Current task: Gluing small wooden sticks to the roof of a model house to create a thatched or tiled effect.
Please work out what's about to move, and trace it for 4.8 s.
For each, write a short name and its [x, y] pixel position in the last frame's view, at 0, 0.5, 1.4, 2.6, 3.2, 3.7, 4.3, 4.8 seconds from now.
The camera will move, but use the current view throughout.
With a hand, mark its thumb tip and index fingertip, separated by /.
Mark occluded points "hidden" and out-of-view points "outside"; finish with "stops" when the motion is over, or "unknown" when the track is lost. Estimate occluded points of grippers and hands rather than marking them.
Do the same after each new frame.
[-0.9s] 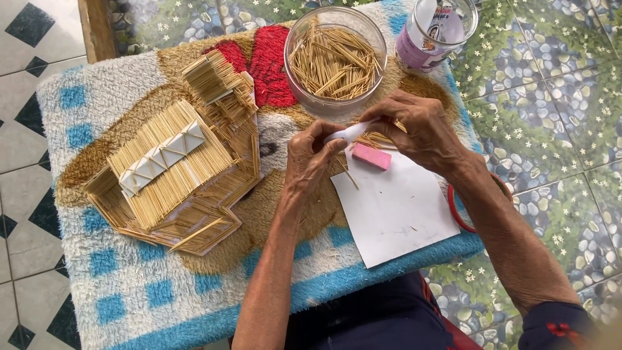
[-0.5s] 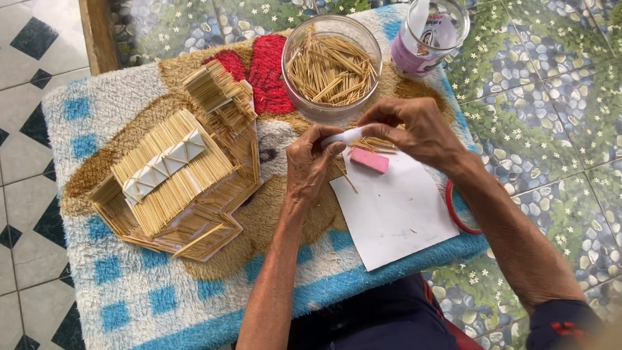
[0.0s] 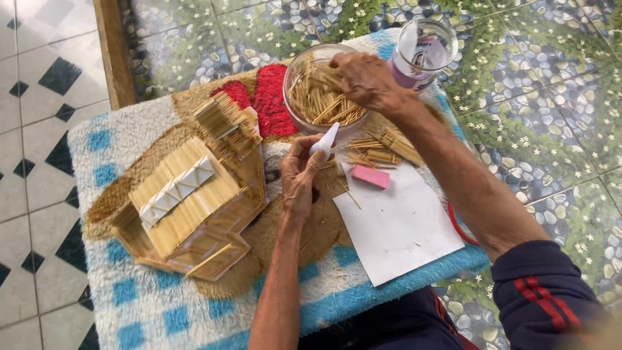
small white glue bottle: [324, 144] [321, 145] [327, 52] [321, 59] [328, 66] hidden hidden hidden
left hand: [323, 152]/[324, 140] [321, 150]/[318, 139] [318, 149]/[322, 137] [317, 148]/[322, 136] [323, 148]/[334, 138] [400, 227]/[409, 205] outside [437, 298]/[453, 285]
right hand: [334, 75]/[335, 72] [338, 93]/[328, 89] [334, 42]/[329, 39] [322, 37]/[330, 38] [467, 169]/[462, 157] [468, 262]/[464, 253] [449, 284]/[453, 292] [452, 307]/[444, 302]

